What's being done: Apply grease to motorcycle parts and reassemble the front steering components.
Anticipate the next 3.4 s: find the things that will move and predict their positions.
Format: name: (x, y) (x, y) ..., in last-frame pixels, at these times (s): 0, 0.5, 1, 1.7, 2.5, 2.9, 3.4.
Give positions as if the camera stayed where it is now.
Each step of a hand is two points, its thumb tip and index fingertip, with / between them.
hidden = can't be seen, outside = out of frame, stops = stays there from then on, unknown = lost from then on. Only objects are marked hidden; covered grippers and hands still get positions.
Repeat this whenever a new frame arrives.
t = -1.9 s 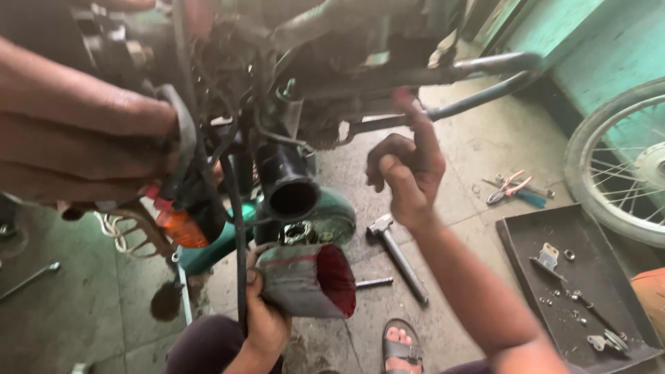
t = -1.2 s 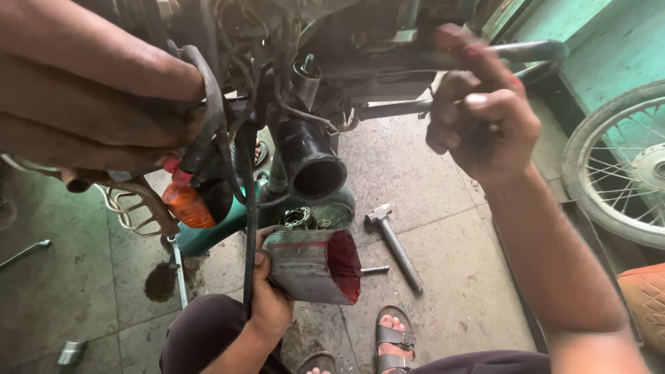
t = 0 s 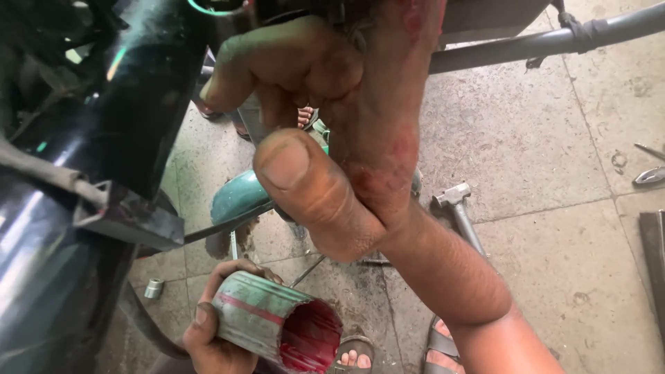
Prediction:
left hand: (199, 302)/(251, 269) (203, 299)/(254, 266) (203, 295)/(255, 265) (203, 298)/(252, 263) (197, 300)/(252, 265) (199, 304)/(251, 264) (209, 297)/(250, 254)
right hand: (290, 139)/outside (288, 162)/outside (283, 149)/outside (275, 124)/outside (291, 115)/outside (393, 90)/outside (416, 27)/outside

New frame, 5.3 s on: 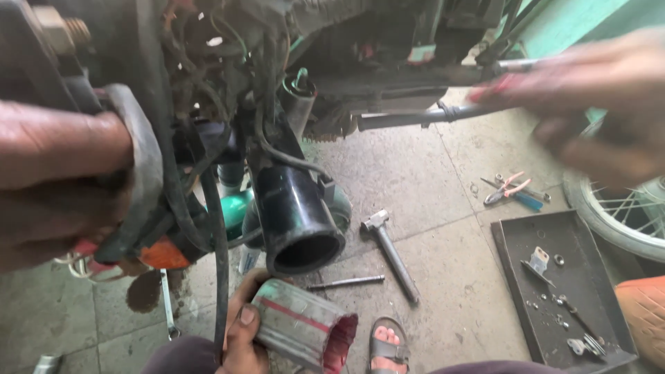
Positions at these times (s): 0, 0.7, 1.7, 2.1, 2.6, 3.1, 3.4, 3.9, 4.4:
right hand: (537, 141)/(486, 104) (534, 100)/(477, 72) (463, 120)/(478, 59) (381, 121)/(368, 79) (346, 121)/(405, 62) (342, 140)/(376, 71) (368, 151)/(414, 68) (357, 135)/(408, 63) (340, 126)/(380, 72)

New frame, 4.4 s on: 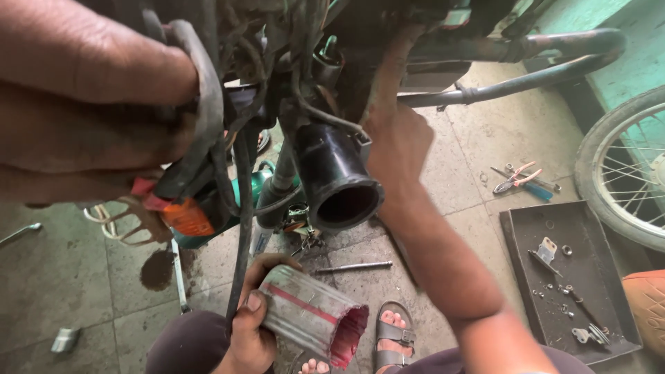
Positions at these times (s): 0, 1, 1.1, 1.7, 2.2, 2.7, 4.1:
grey container of red grease: (314, 315) (426, 367) outside hidden hidden hidden outside
left hand: (256, 296)/(292, 263) (377, 294)/(416, 298) (426, 326)/(493, 331) unknown
right hand: (354, 107)/(399, 49) (643, 250)/(646, 187) outside unknown

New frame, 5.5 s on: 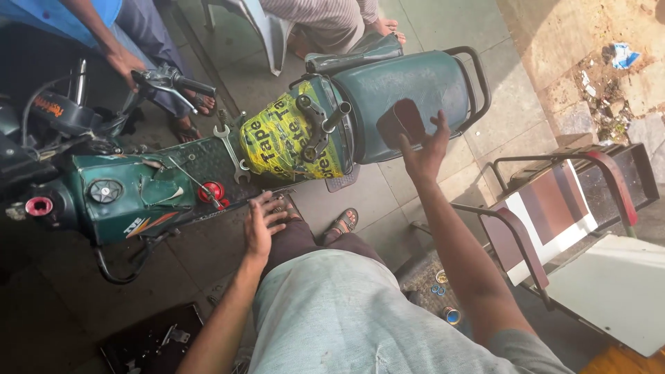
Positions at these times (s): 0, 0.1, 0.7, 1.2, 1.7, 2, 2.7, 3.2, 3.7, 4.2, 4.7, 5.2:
grey container of red grease: (401, 125) (398, 119) (419, 112) stops
blue ball bearing ring: hidden hidden hidden (496, 301) (496, 301) (496, 301) (466, 305) (469, 312) (458, 262) (329, 247) (156, 219) (100, 189)
left hand: (252, 202)/(270, 194) (244, 199)/(263, 192) (339, 201)/(338, 198) (415, 273)/(412, 265) (436, 296)/(442, 291) (432, 298)/(441, 292) (432, 296)/(430, 294) (444, 298)/(440, 290) (384, 286)/(381, 278) (306, 260)/(300, 247) (167, 287)/(163, 280) (115, 224)/(95, 220)
right hand: (399, 138)/(441, 111) (394, 133)/(435, 107) (415, 281)/(432, 284) (457, 310)/(474, 314) (441, 303)/(459, 304) (437, 307)/(454, 308) (432, 311)/(432, 319) (440, 320)/(449, 331) (418, 276)/(430, 271) (336, 239)/(340, 206) (185, 196)/(178, 166) (136, 180)/(137, 156)

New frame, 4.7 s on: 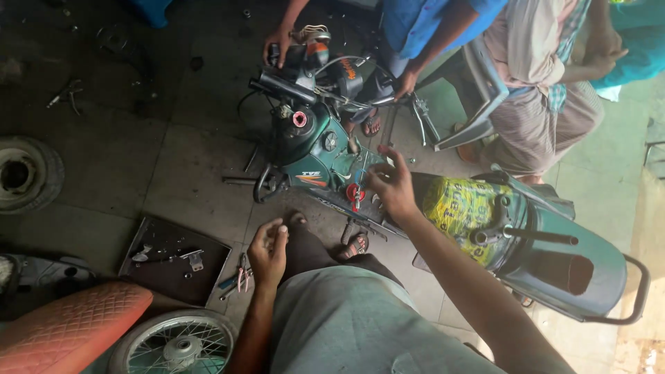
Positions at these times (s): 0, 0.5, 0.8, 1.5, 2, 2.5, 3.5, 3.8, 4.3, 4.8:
blue ball bearing ring: (359, 177) (302, 115) (299, 108) (295, 102) (297, 106) (300, 110) (299, 111) (301, 115) (304, 120) (304, 120)
left hand: (286, 229)/(283, 220) (285, 146)/(274, 132) (300, 128)/(279, 104) (299, 123)/(280, 103) (300, 123)/(282, 105) (300, 124)/(285, 109) (297, 125)/(283, 103) (299, 124)/(283, 102) (296, 125)/(283, 102) (267, 127)/(278, 113)
right hand: (369, 175)/(380, 149) (316, 128)/(329, 113) (314, 125)/(329, 110) (310, 117)/(328, 100) (308, 117)/(328, 100) (309, 117)/(329, 100) (310, 130)/(300, 112) (308, 133)/(301, 115) (318, 143)/(313, 132) (277, 149)/(308, 123)

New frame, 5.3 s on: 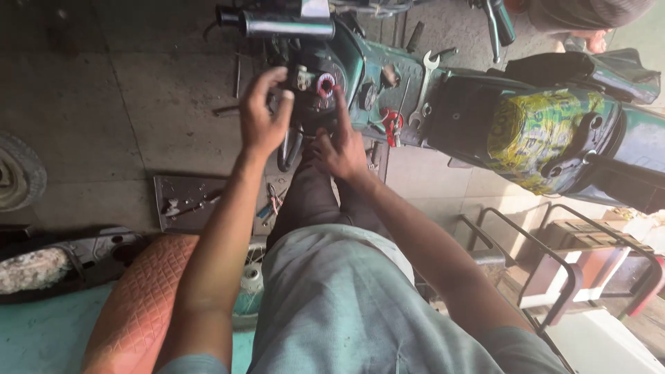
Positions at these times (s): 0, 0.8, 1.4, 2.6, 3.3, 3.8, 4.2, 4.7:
left hand: (283, 91)/(280, 67) (313, 89)/(305, 65) (312, 94)/(305, 66) (316, 94)/(306, 68) (297, 86)/(295, 65) (306, 86)/(300, 67) (260, 80)/(274, 64) (227, 114)/(239, 97)
right hand: (323, 130)/(347, 85) (320, 111)/(322, 86) (334, 121)/(334, 92) (324, 124)/(339, 86) (315, 120)/(324, 84) (327, 130)/(344, 93) (302, 141)/(326, 98) (313, 122)/(330, 90)

